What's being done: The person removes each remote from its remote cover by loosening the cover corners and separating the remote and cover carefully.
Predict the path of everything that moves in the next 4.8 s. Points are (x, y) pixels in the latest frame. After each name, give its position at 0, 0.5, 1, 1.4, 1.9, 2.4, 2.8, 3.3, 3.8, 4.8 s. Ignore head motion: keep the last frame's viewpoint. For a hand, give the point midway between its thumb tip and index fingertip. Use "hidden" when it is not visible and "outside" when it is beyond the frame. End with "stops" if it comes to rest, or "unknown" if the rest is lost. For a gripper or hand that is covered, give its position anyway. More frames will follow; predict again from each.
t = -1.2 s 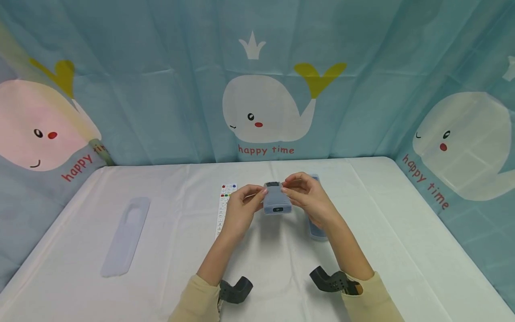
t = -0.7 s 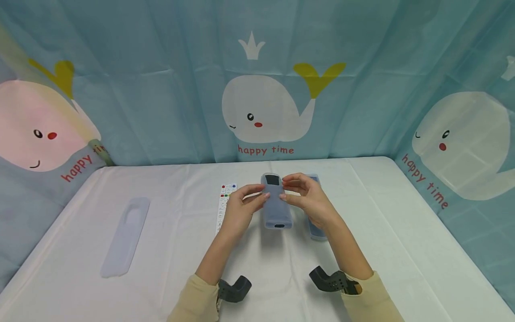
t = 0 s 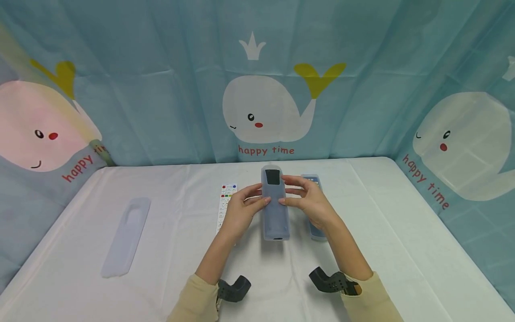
right hand: (276, 189) (277, 188) (278, 188) (279, 187) (278, 185) (280, 179) stops

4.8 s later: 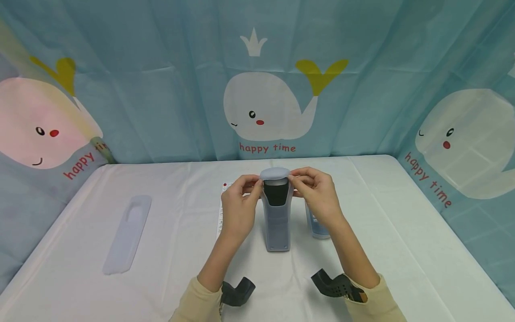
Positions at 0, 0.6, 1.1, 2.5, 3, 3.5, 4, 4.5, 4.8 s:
left hand: (257, 181) (256, 181) (256, 182) (259, 190) (259, 186) (259, 185) (263, 194) (264, 199) (264, 203)
right hand: (284, 177) (284, 177) (284, 178) (287, 184) (287, 180) (287, 180) (282, 194) (280, 196) (281, 200)

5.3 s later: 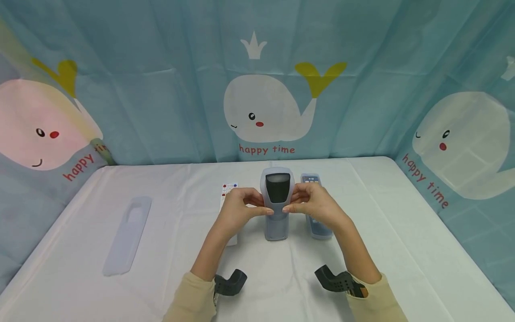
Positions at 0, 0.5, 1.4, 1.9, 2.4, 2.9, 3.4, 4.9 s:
right hand: (279, 205) (278, 209) (278, 212) (278, 214) (275, 209) (277, 208) (278, 200) (292, 180)

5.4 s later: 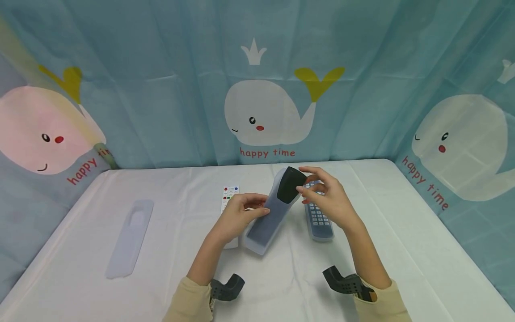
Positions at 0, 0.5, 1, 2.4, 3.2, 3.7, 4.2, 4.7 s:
black remote control: (278, 206) (275, 206) (276, 208) (289, 195) (291, 195) stops
translucent silicone remote cover: (273, 212) (271, 211) (272, 212) (281, 199) stops
left hand: (264, 206) (262, 205) (262, 205) (250, 205) (246, 206) stops
right hand: (295, 180) (294, 182) (292, 184) (313, 175) (316, 174) (315, 174) (318, 173) (320, 172)

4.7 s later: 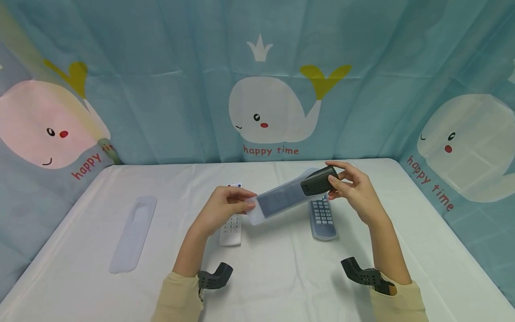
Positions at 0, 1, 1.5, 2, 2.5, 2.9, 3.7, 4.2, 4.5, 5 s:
black remote control: (299, 191) (300, 190) (302, 190) (304, 190) (307, 189) (308, 188) (311, 188) (315, 187) (317, 186) (319, 186)
right hand: (324, 171) (327, 169) (328, 169) (331, 168) (334, 168) (336, 168) (339, 168) (343, 167) stops

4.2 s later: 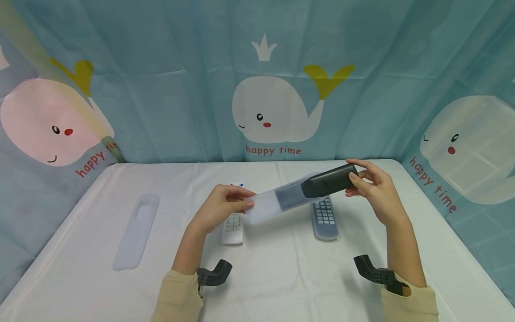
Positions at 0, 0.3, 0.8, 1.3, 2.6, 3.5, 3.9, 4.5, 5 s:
black remote control: (317, 187) (320, 186) (322, 186) (321, 186) (322, 187) (318, 187) (318, 187) (324, 185) (330, 182)
translucent silicone remote cover: (282, 199) (283, 199) (284, 199) (286, 202) (281, 206) (278, 211) stops
left hand: (248, 203) (248, 203) (250, 203) (258, 206) (264, 206) (272, 208) (272, 207) (269, 207) (267, 205)
right hand: (345, 167) (348, 167) (348, 166) (346, 165) (346, 164) (341, 164) (341, 164) (349, 163) (356, 160)

